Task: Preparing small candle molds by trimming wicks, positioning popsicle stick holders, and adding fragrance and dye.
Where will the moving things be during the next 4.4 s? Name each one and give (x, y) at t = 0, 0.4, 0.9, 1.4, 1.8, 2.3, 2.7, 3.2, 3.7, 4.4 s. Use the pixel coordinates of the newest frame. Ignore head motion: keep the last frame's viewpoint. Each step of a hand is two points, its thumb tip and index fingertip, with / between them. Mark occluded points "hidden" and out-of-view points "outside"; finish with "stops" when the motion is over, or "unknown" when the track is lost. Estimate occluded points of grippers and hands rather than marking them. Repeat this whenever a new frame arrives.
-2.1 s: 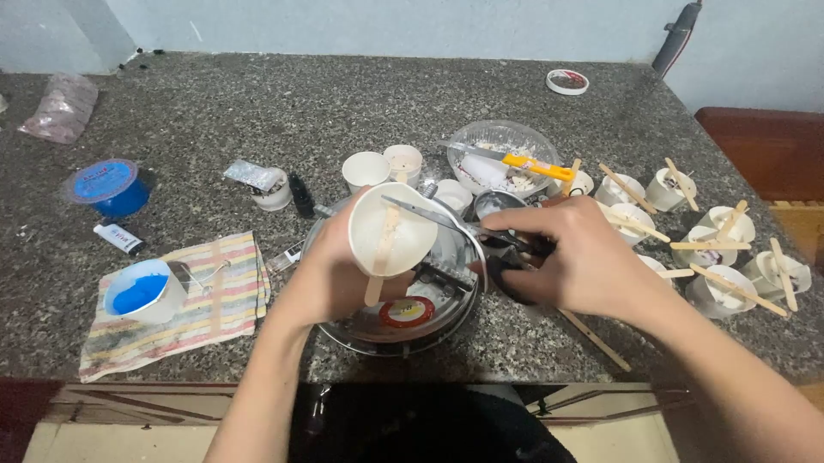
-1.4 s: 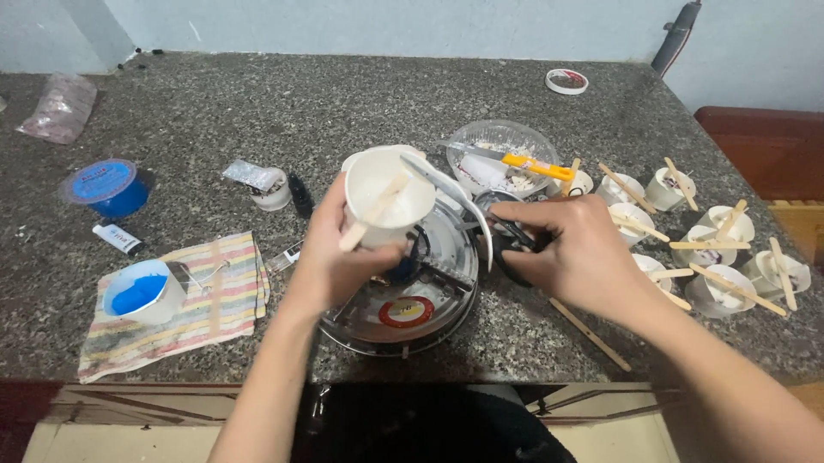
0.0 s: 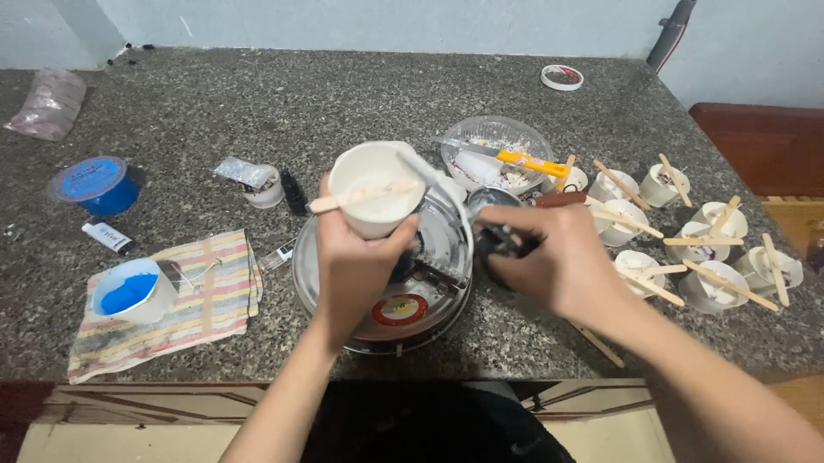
white paper cup candle mold with popsicle stick: (376, 190) (385, 203) (376, 205) (389, 220) (385, 223) (387, 202) (394, 213) (388, 217) (393, 231) (379, 214)
curled white paper strip: (461, 212) (461, 229) (467, 228) (473, 249) (473, 244) (456, 229) (460, 241) (466, 249) (469, 268) (463, 256)
left hand: (422, 210)/(342, 168) (417, 236)/(372, 177) (404, 252)/(376, 211) (424, 263)/(411, 215) (416, 283)/(418, 211) (417, 235)/(375, 181) (422, 253)/(402, 203) (410, 264)/(398, 215) (422, 280)/(428, 212) (400, 280)/(388, 192)
right hand: (491, 256)/(462, 216) (484, 268)/(462, 224) (517, 258)/(481, 211) (515, 270)/(477, 222) (520, 267)/(482, 221) (496, 263)/(470, 215) (493, 268)/(472, 220) (510, 269)/(479, 224) (495, 279)/(474, 244) (503, 263)/(477, 222)

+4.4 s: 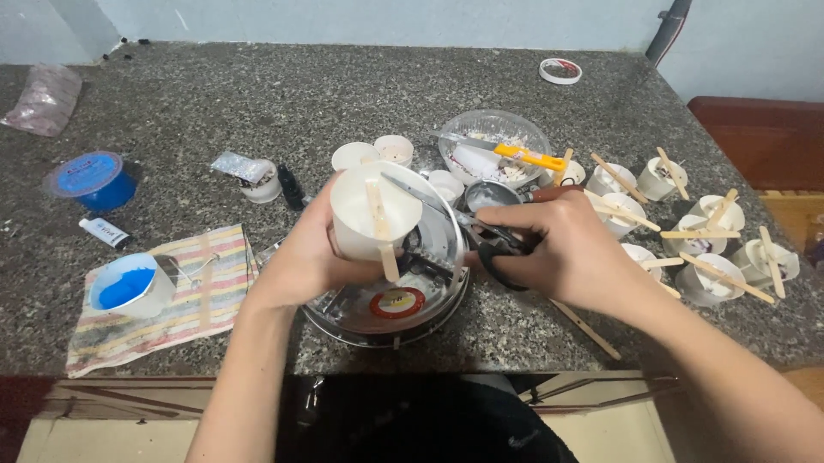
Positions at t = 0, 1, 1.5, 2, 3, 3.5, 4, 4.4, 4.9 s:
white paper cup candle mold with popsicle stick: (375, 210) (367, 207) (368, 219) (379, 233) (386, 207) (377, 215) (380, 203) (381, 209) (371, 211)
curled white paper strip: (458, 251) (452, 250) (469, 264) (473, 286) (466, 266) (469, 266) (459, 253) (459, 266) (464, 272)
left hand: (395, 275)/(384, 188) (402, 246)/(374, 203) (395, 268)/(394, 223) (407, 282)/(408, 231) (416, 239)/(408, 215) (402, 259)/(382, 185) (420, 230)/(396, 196) (407, 244)/(392, 232) (388, 251)/(397, 207)
right hand: (499, 257)/(472, 217) (494, 270)/(460, 224) (508, 261)/(470, 216) (493, 268)/(465, 236) (484, 261)/(469, 242) (494, 261)/(475, 222) (484, 256)/(471, 242) (465, 258)/(463, 221) (496, 258)/(471, 225)

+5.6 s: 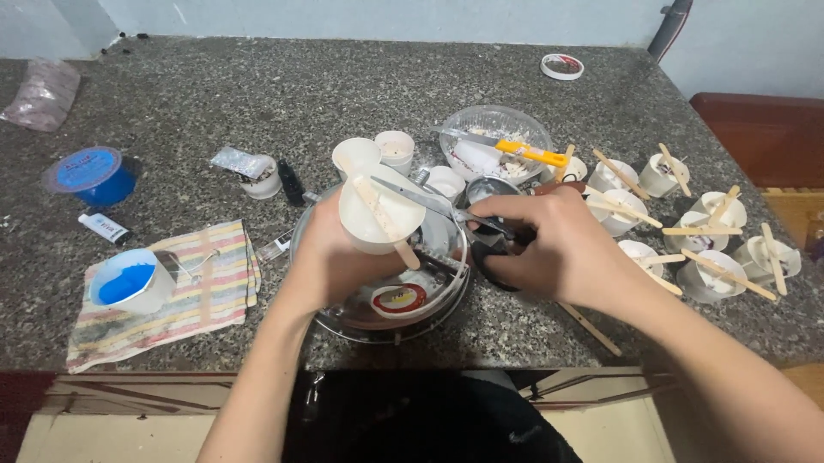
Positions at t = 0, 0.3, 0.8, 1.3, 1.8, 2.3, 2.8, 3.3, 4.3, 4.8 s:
white paper cup candle mold with popsicle stick: (381, 210) (377, 208) (374, 200) (375, 215) (365, 196) (378, 203) (375, 188) (379, 205) (371, 200) (370, 212)
curled white paper strip: (461, 273) (460, 267) (456, 267) (458, 296) (446, 285) (450, 305) (445, 306) (446, 313) (450, 332) (432, 339)
left hand: (410, 247)/(401, 201) (402, 252)/(393, 204) (407, 238)/(384, 190) (404, 263)/(397, 212) (384, 246)/(362, 159) (403, 248)/(388, 171) (392, 230)/(371, 165) (397, 243)/(396, 200) (398, 230)/(397, 212) (393, 254)/(368, 249)
right hand: (489, 257)/(467, 227) (497, 256)/(474, 217) (481, 251)/(471, 217) (491, 261)/(467, 220) (493, 250)/(474, 216) (473, 254)/(458, 210) (492, 248)/(476, 207) (459, 256)/(464, 219) (466, 258)/(466, 213) (469, 258)/(466, 223)

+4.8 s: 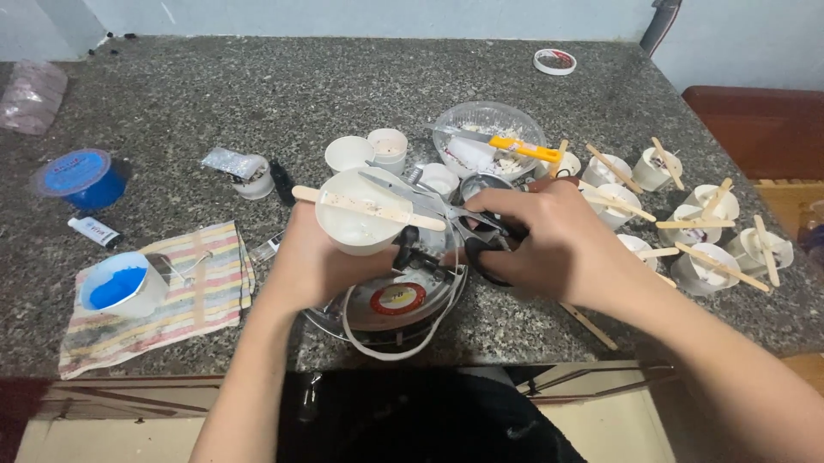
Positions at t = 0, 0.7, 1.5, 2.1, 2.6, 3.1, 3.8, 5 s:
white paper cup candle mold with popsicle stick: (363, 211) (367, 235) (363, 204) (359, 224) (352, 226) (363, 202) (363, 208) (362, 218)
curled white paper strip: (427, 337) (356, 293) (379, 276) (454, 350) (454, 349) (448, 303) (443, 302) (424, 287)
left hand: (387, 252)/(361, 249) (399, 285)/(407, 212) (390, 247)/(376, 199) (388, 274)/(384, 227) (381, 280)/(383, 224) (394, 237)/(375, 221) (388, 243)/(369, 232) (383, 265)/(355, 252)
right hand: (463, 256)/(460, 220) (460, 258)/(459, 244) (458, 245)/(476, 247) (479, 256)/(458, 227) (491, 255)/(465, 239) (446, 254)/(451, 219) (450, 250)/(457, 225) (450, 262)/(453, 227)

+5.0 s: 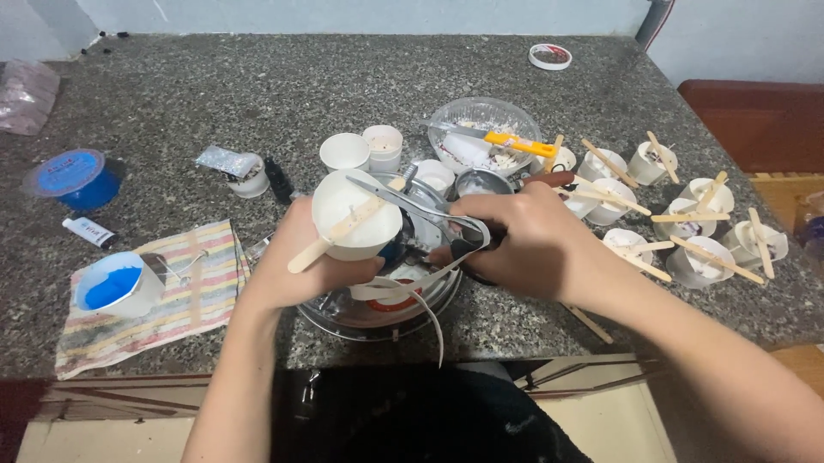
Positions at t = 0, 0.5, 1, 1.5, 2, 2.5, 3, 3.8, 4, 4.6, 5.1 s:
white paper cup candle mold with popsicle stick: (355, 215) (353, 184) (357, 202) (355, 204) (344, 217) (348, 230) (352, 188) (346, 221) (352, 233) (348, 249) (349, 258)
black-handled scissors: (435, 216) (439, 200) (437, 203) (437, 206) (439, 214) (435, 217) (439, 196) (436, 203) (434, 212) (430, 227) (426, 228)
curled white paper strip: (418, 283) (417, 260) (411, 270) (407, 274) (408, 289) (397, 293) (408, 255) (404, 282) (410, 292) (408, 307) (403, 373)
left hand: (377, 262)/(349, 249) (397, 227)/(358, 159) (383, 246)/(368, 241) (378, 252)/(351, 250) (373, 270)/(371, 209) (376, 289)/(376, 207) (396, 228)/(372, 191) (376, 275)/(366, 237) (376, 292)/(387, 223) (365, 310)/(355, 273) (374, 317)/(401, 245)
right hand: (443, 258)/(446, 223) (442, 244)/(450, 227) (482, 250)/(454, 202) (482, 243)/(445, 217) (466, 256)/(458, 234) (486, 247)/(451, 217) (441, 242)/(447, 214) (446, 248)/(452, 213) (444, 264)/(447, 207) (455, 260)/(455, 238) (448, 260)/(450, 246)

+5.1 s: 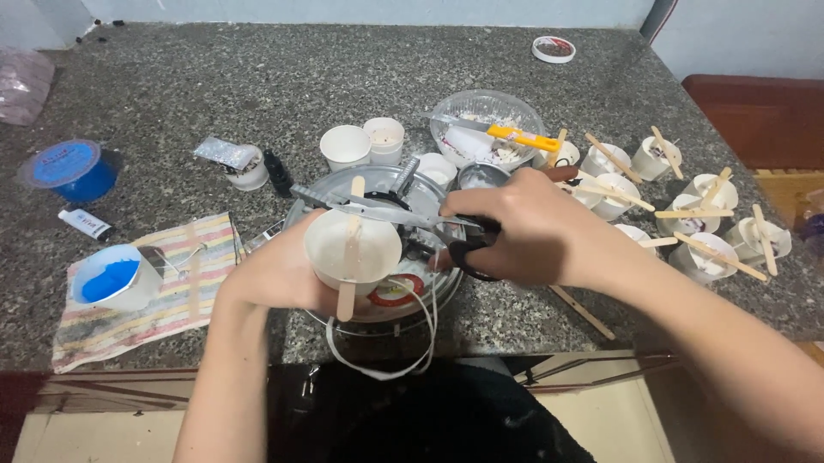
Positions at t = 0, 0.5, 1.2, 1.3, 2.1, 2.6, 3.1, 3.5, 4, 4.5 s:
white paper cup candle mold with popsicle stick: (352, 251) (346, 243) (332, 224) (334, 225) (343, 189) (316, 179) (324, 180) (311, 173) (232, 152) (162, 144)
black-handled scissors: (430, 221) (432, 221) (425, 211) (428, 212) (437, 176) (436, 176) (417, 159) (402, 190) (441, 74) outside
curled white paper strip: (406, 368) (409, 338) (427, 277) (429, 277) (389, 287) (390, 275) (372, 277) (360, 286) (362, 233) (269, 35)
left hand: (376, 311)/(405, 238) (369, 294)/(379, 257) (347, 286)/(359, 245) (348, 283)/(358, 241) (381, 208)/(333, 153) (331, 178)/(296, 146) (331, 174)/(304, 158) (342, 169)/(286, 152) (281, 171)/(236, 165) (234, 149)/(206, 137)
right hand: (451, 254)/(454, 240) (454, 248)/(450, 252) (435, 241)/(427, 235) (426, 243)/(429, 231) (392, 188)/(402, 200) (382, 224)/(418, 222) (351, 221)/(403, 203) (340, 246)/(396, 222) (365, 117)/(416, 123) outside

